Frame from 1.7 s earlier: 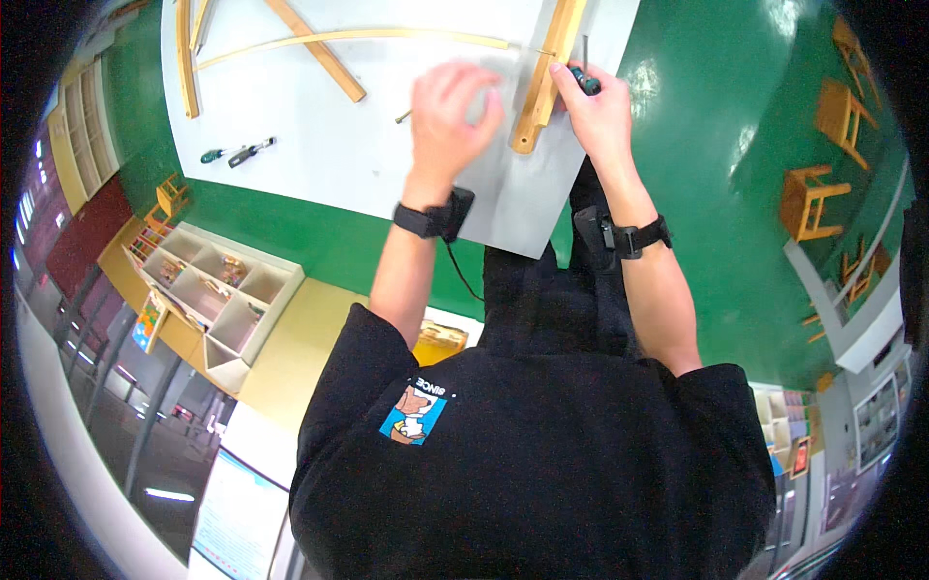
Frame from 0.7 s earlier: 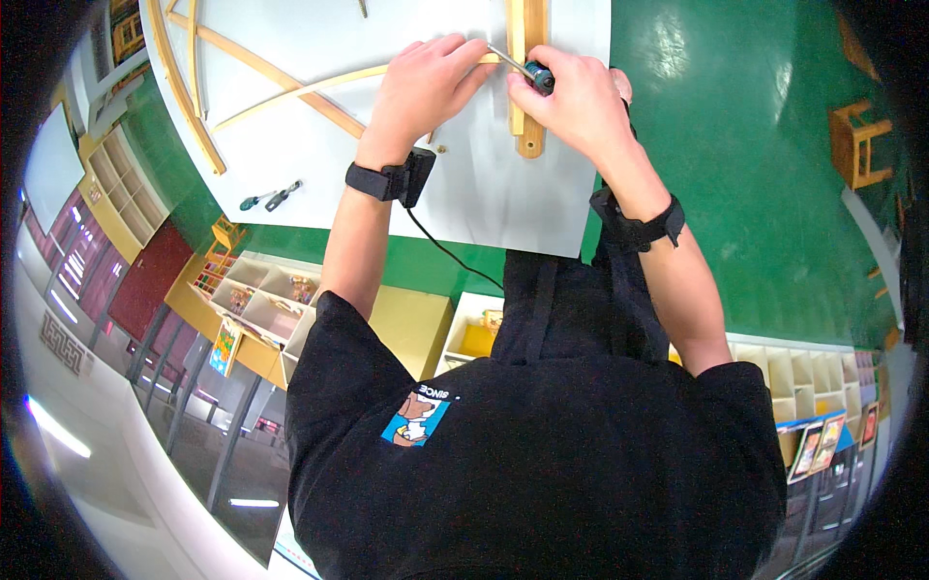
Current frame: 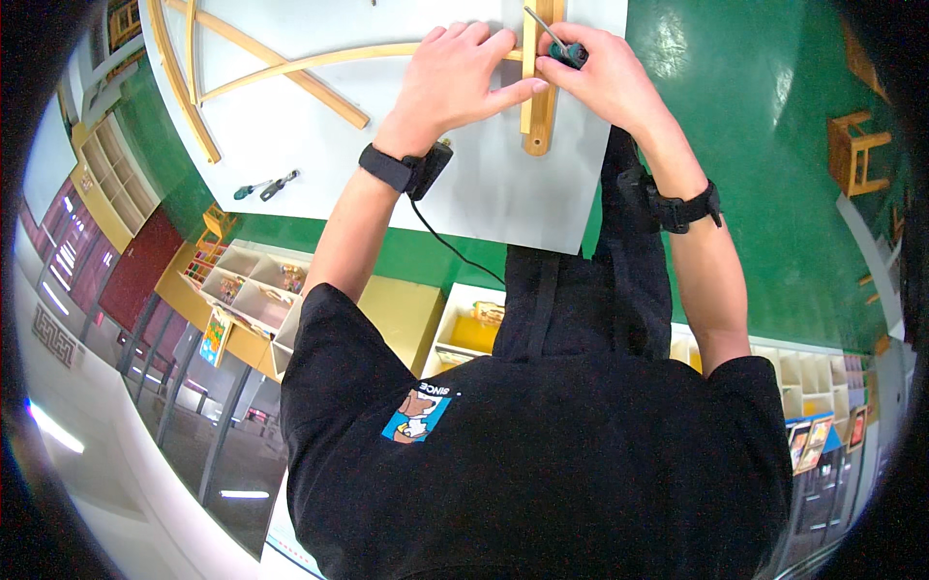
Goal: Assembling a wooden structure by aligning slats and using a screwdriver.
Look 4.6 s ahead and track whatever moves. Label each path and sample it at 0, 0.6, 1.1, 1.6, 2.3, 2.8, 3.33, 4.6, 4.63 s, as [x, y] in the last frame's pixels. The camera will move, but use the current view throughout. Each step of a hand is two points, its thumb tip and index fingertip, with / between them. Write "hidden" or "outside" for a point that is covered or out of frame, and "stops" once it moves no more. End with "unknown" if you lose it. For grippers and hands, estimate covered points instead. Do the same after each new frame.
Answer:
dark green folding hex key tool: [569, 54] [586, 56] [585, 62] [621, 103] [627, 120] [627, 115] [620, 110] [646, 122] [648, 120]
thin curved wooden slat: [356, 52] [368, 77] [364, 66] [375, 80] [367, 78] [388, 82] [387, 78] stops
straight light wooden slat: [530, 55] [533, 58] [533, 61] [529, 67] [520, 68] [527, 72] [531, 74] [550, 75] [553, 74]
brass screw: hidden [544, 58] [540, 62] [536, 66] [533, 77] [537, 77] [539, 79] hidden hidden
left hand: [535, 77]/[503, 43] [540, 75]/[510, 62] [540, 76]/[518, 59] [533, 78]/[537, 20] [523, 84]/[532, 58] [527, 88]/[540, 56] [528, 86]/[543, 57] [553, 87]/[568, 20] [557, 87]/[573, 18]
right hand: [540, 57]/[548, 44] [550, 62]/[551, 47] [559, 65]/[560, 59] [608, 108]/[610, 90] [628, 110]/[626, 114] [623, 103]/[608, 100] [615, 101]/[606, 90] [657, 109]/[645, 93] [654, 129]/[648, 99]

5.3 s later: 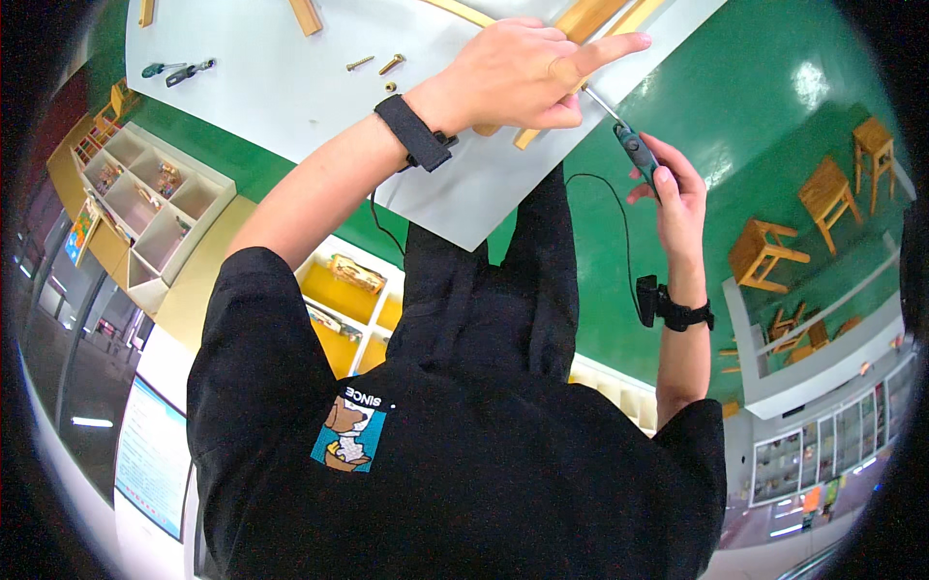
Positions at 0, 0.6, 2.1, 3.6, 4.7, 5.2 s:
dark green folding hex key tool: [637, 154] [670, 136] [650, 147] [635, 137] [617, 132] [610, 142]
thin curved wooden slat: [457, 9] [456, 8] [451, 12] outside outside outside
straight light wooden slat: [617, 32] [614, 36] [584, 47] [545, 72] [532, 67] [530, 64]
left hand: [566, 85]/[643, 37] [566, 82]/[641, 54] [554, 77]/[602, 53] [549, 80]/[581, 48] [527, 66]/[575, 41] [528, 66]/[578, 40]
right hand: [653, 162]/[643, 134] [707, 120]/[687, 112] [647, 162]/[678, 129] [630, 152]/[652, 124] [649, 121]/[609, 141] [641, 129]/[611, 140]

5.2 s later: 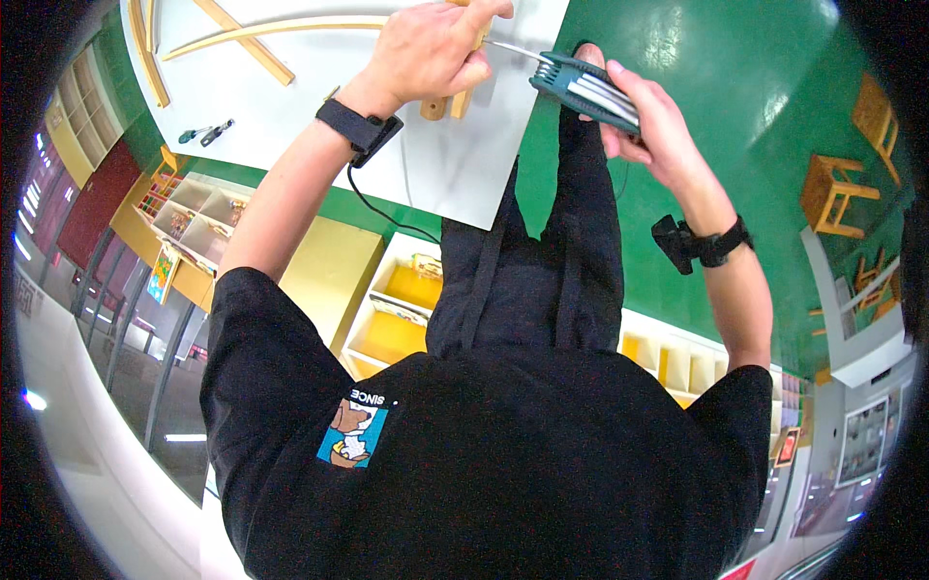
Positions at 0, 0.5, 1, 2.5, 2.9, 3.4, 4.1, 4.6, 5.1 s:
dark green folding hex key tool: [586, 91] [588, 87] [592, 70] [646, 76] [594, 53] [587, 42] [562, 42] stops
thin curved wooden slat: [316, 22] [308, 19] [372, 19] [444, 27] [450, 30] [425, 22] [279, 39] [295, 38] [313, 28]
straight light wooden slat: [473, 43] [480, 42] [479, 34] [482, 35] [482, 35] [542, 29] [503, 41] [509, 37] [515, 38]
brass screw: hidden hidden hidden hidden hidden [522, 40] [485, 51] [485, 43] [492, 47]
left hand: [475, 45]/[506, 3] [481, 50]/outside [482, 46]/outside [463, 36]/[435, 26] [470, 40]/[436, 26] [450, 34]/[414, 21] [414, 38]/[406, 23] [430, 51]/[427, 31] [452, 47]/[447, 26]
right hand: [610, 67]/[591, 89] [583, 105]/[598, 60] [593, 73]/[600, 76] [641, 68]/[646, 79] [554, 71]/[557, 53] [532, 47]/[544, 40] [506, 49]/[503, 45] [506, 56]/[516, 50] [508, 69]/[522, 57]

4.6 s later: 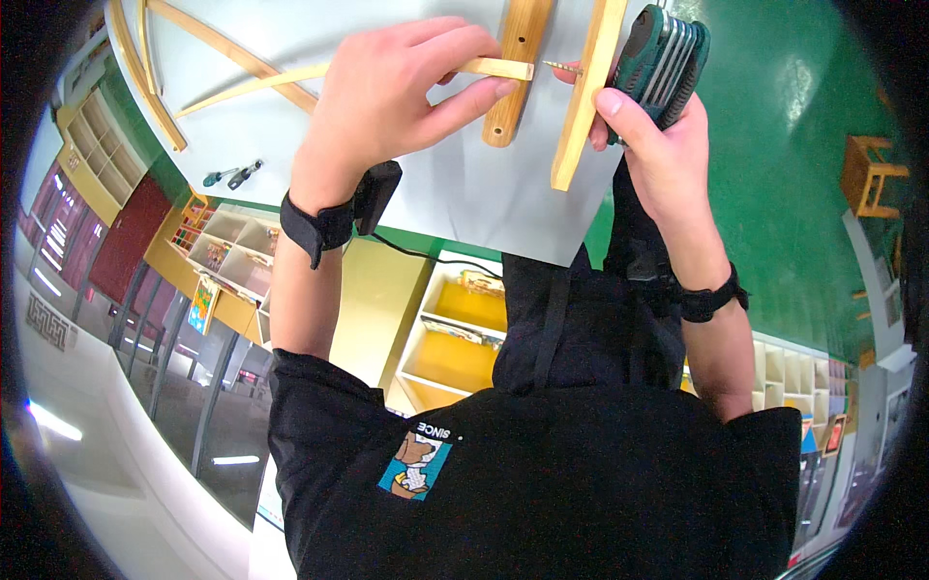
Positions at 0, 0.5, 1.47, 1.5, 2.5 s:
thin curved wooden slat: [322, 70] [343, 55] [347, 48] [352, 48] [345, 54]
brass screw: [563, 67] [569, 70] [585, 70] stops
left hand: [497, 77]/[490, 52] [523, 72]/[512, 45] [558, 76]/[542, 47] [561, 79]/[546, 49] [551, 75]/[525, 51]

